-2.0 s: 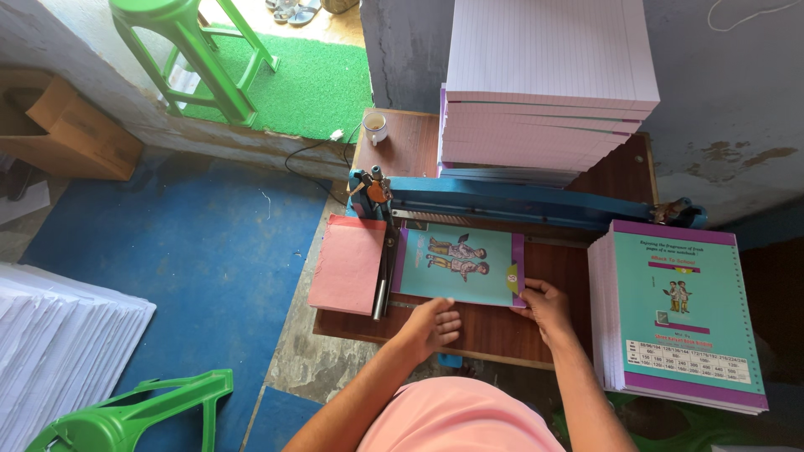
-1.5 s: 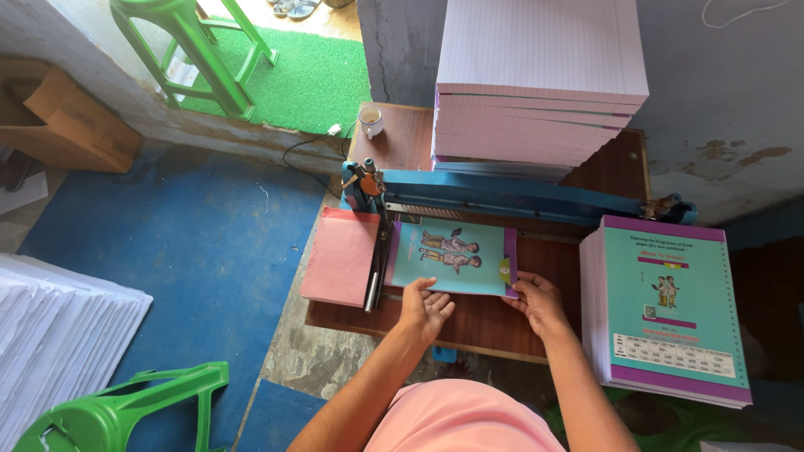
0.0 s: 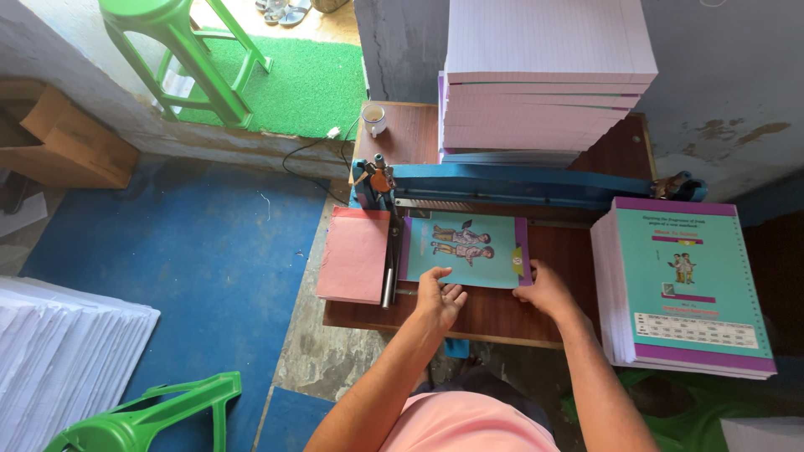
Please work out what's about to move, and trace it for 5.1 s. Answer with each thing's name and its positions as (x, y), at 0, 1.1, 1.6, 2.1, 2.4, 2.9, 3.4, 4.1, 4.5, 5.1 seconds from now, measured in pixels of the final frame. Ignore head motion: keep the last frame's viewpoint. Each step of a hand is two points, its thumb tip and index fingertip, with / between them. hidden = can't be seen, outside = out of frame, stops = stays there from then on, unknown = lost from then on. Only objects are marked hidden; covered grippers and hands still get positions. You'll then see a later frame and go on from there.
sheaf of lined pages with teal illustrated cover: (464, 250) (462, 254) (463, 253) (458, 257) (452, 263) (451, 270) (464, 251) (498, 239) (566, 283) (611, 320)
left hand: (447, 269)/(445, 282) (447, 271)/(444, 285) (448, 271)/(443, 283) (438, 283)/(439, 288) (451, 320)/(452, 292) (449, 293)/(456, 278) (445, 254)/(459, 236) (461, 227)/(465, 221) (512, 264)/(516, 261) (557, 297)/(554, 295)
right hand: (514, 291)/(526, 262) (515, 293)/(519, 268) (519, 271)/(532, 261) (513, 279)/(516, 275) (507, 286)/(511, 282) (512, 297)/(513, 292) (514, 264)/(515, 254) (554, 251)/(553, 245) (623, 291)/(624, 283) (665, 326)/(668, 321)

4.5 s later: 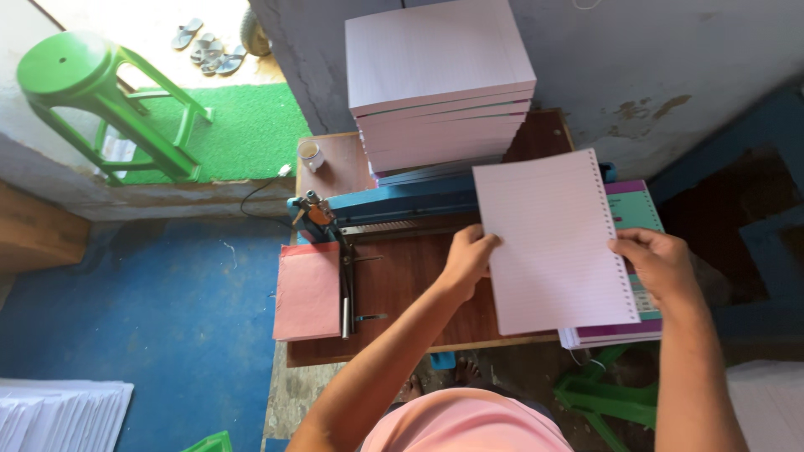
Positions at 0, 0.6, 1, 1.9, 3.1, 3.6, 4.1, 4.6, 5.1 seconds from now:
sheaf of lined pages with teal illustrated cover: (555, 242) (607, 274) (607, 278) (592, 284) (625, 263) stops
sheaf of white lined pages: (436, 51) (436, 51) (436, 51) (436, 51) (436, 51) (430, 74) (426, 75) (417, 96) (430, 92)
left hand: (496, 238)/(499, 236) (549, 265)/(545, 264) (546, 271)/(532, 250) (570, 274)/(537, 272) (456, 243)/(443, 245) (455, 244)/(447, 242) (461, 237)/(464, 236) (433, 146)/(446, 150) (424, 114)/(433, 120)
right hand: (612, 244)/(611, 237) (660, 272)/(662, 267) (661, 276)/(663, 268) (650, 257)/(642, 263) (481, 106)/(481, 97) (495, 99)/(494, 94) (497, 92)/(500, 93) (490, 113)/(493, 119) (549, 114)/(550, 131)

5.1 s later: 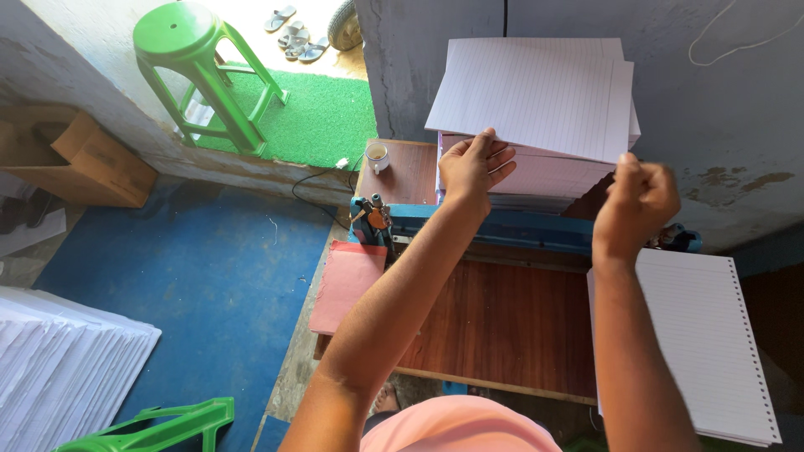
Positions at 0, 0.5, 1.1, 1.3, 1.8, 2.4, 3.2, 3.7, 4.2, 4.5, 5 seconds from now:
sheaf of white lined pages: (533, 103) (528, 126) (520, 164) (495, 218) (470, 300) (469, 286) (456, 284) (459, 287) (472, 291) (478, 289) (479, 286)
left hand: (488, 131)/(495, 138) (492, 169)/(499, 177) (441, 206)/(446, 214) (426, 254)/(434, 257) (423, 325)/(429, 327) (426, 303)/(431, 304) (419, 310)/(424, 311) (422, 317)/(428, 317) (436, 322)/(442, 323) (441, 318)/(447, 319) (443, 316)/(449, 317)
right hand: (625, 154)/(621, 172) (612, 155)/(604, 161) (576, 222)/(567, 215) (551, 273)/(540, 264) (522, 336)/(515, 336) (517, 309)/(514, 312) (503, 305)/(499, 308) (520, 315)/(512, 320) (536, 320)/(524, 325) (541, 315)/(529, 320) (543, 313)/(531, 318)

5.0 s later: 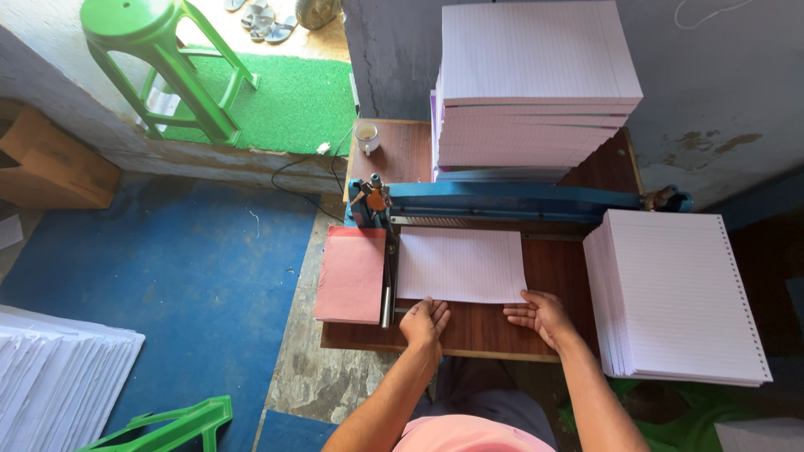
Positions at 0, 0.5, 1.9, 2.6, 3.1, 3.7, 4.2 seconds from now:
sheaf of white lined pages: (461, 264) (462, 264) (447, 271) (448, 263) (472, 229) (499, 212) (606, 268)
left hand: (426, 296)/(432, 297) (427, 296)/(433, 296) (417, 311)/(422, 318) (453, 288)/(457, 276) (447, 243)/(464, 218) (456, 207)/(461, 208) (551, 249)/(546, 242)
right hand: (522, 285)/(511, 292) (523, 285)/(512, 291) (500, 300)/(494, 298) (513, 288)/(502, 292) (495, 255)/(494, 244) (540, 242)/(542, 234) (646, 292)/(659, 282)

